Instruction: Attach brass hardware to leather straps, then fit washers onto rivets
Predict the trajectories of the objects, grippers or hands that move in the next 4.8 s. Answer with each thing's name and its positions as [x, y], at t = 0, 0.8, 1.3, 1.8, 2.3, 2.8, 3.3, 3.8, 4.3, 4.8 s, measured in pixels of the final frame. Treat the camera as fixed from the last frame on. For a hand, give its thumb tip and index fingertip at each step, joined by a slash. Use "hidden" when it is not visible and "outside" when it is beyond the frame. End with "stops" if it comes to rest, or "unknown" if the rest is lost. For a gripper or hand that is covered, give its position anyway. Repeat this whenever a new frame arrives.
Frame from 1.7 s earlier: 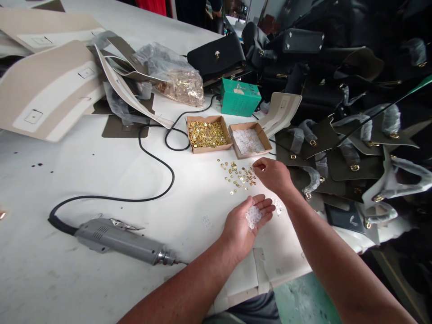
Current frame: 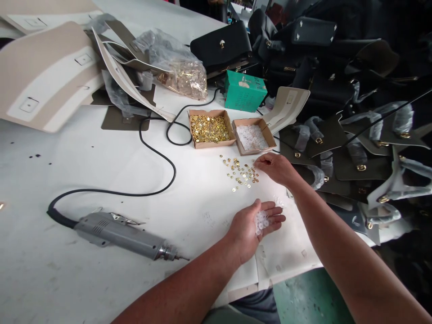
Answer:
left hand: [259, 200]/[275, 205] [259, 200]/[274, 205] [259, 201]/[274, 207] [263, 203]/[276, 209] [271, 218]/[281, 220] [272, 216]/[282, 219] [272, 215]/[281, 218] [268, 209]/[282, 218] stops
right hand: [256, 164]/[257, 167] [257, 163]/[256, 165] [248, 163]/[245, 164] [240, 183]/[239, 185] [238, 197]/[236, 199] [239, 197]/[237, 198] [240, 197]/[239, 198] [253, 185]/[250, 184] [259, 171]/[259, 175] [259, 175]/[259, 177]

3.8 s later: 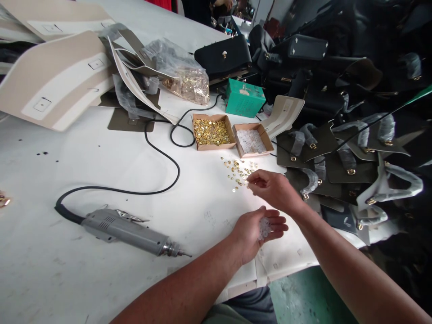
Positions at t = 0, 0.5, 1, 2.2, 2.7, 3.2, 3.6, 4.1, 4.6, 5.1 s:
handful of clear plastic washers: [264, 228] [264, 227] [263, 227] [259, 219] stops
left hand: [267, 208]/[280, 216] [265, 207]/[280, 214] [264, 207]/[280, 214] [258, 199]/[272, 203] [256, 197]/[267, 199] [256, 197]/[265, 200] [256, 198]/[270, 200] stops
right hand: [253, 186]/[250, 184] [258, 173]/[258, 177] [258, 177]/[257, 179] [277, 183]/[275, 185] [268, 216]/[260, 212] [271, 204]/[270, 199] [266, 183]/[266, 182] [263, 182]/[259, 181] [261, 182]/[258, 180] [258, 182]/[255, 181]

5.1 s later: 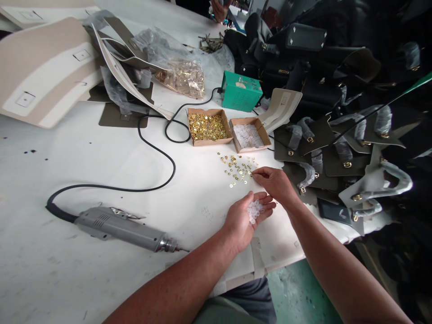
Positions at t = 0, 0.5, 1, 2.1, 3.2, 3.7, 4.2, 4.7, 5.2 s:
right hand: [255, 177]/[253, 176] [256, 176]/[255, 177] [263, 171]/[261, 176] [259, 172]/[260, 176] [255, 170]/[255, 173] [265, 209]/[259, 206] [267, 183]/[266, 187] [257, 175]/[255, 178] [258, 173]/[257, 174]

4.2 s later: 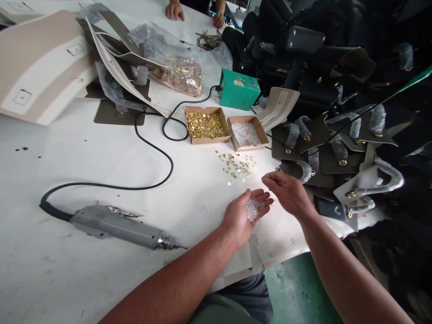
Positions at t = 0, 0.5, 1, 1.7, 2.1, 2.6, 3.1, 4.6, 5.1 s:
right hand: [265, 181]/[264, 185] [255, 174]/[253, 176] [256, 171]/[255, 173] [250, 174]/[251, 175] [257, 170]/[256, 175] [263, 205]/[258, 202] [266, 191]/[266, 194] [252, 175]/[254, 181] [260, 203]/[254, 198]

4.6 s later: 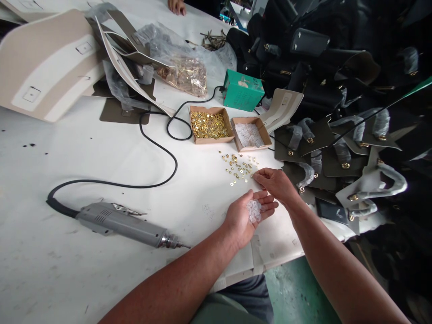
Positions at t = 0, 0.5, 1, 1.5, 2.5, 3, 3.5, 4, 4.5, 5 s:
handful of clear plastic washers: [254, 211] [254, 211] [254, 211] [254, 209] [251, 210] [255, 209] [255, 210] [256, 210] [252, 200] [250, 196]
left hand: [253, 191]/[268, 194] [254, 192]/[265, 193] [255, 192]/[262, 194] [254, 190]/[263, 192] [254, 188]/[258, 190] [255, 188]/[264, 192] [255, 188]/[266, 192] [255, 188]/[266, 192] [249, 181]/[259, 181] [248, 181]/[256, 178]
right hand: [254, 176]/[256, 181] [263, 203]/[257, 198] [260, 200]/[254, 199] [263, 192]/[263, 195] [273, 172]/[269, 175] [259, 159]/[256, 163] [256, 164]/[253, 168] [255, 165]/[254, 166] [267, 159]/[266, 163] [267, 200]/[261, 201]

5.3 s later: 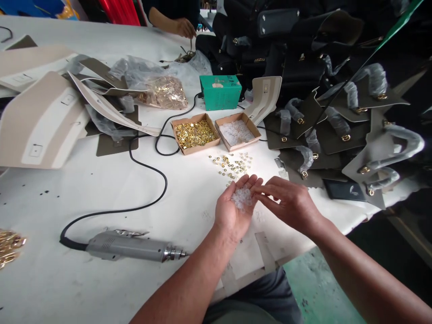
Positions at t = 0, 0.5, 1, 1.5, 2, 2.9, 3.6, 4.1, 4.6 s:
left hand: [238, 182]/[246, 178] [243, 185]/[254, 184] [242, 185]/[255, 184] [242, 186]/[255, 184] [241, 185]/[250, 182] [240, 185]/[250, 181] [240, 186]/[251, 183] stops
right hand: [259, 194]/[253, 192] [255, 161]/[255, 164] [243, 159]/[243, 163] [244, 159]/[244, 162] [252, 191]/[247, 187] [254, 187]/[253, 191] [248, 164]/[248, 167] [240, 159]/[241, 163] [240, 158]/[239, 160]

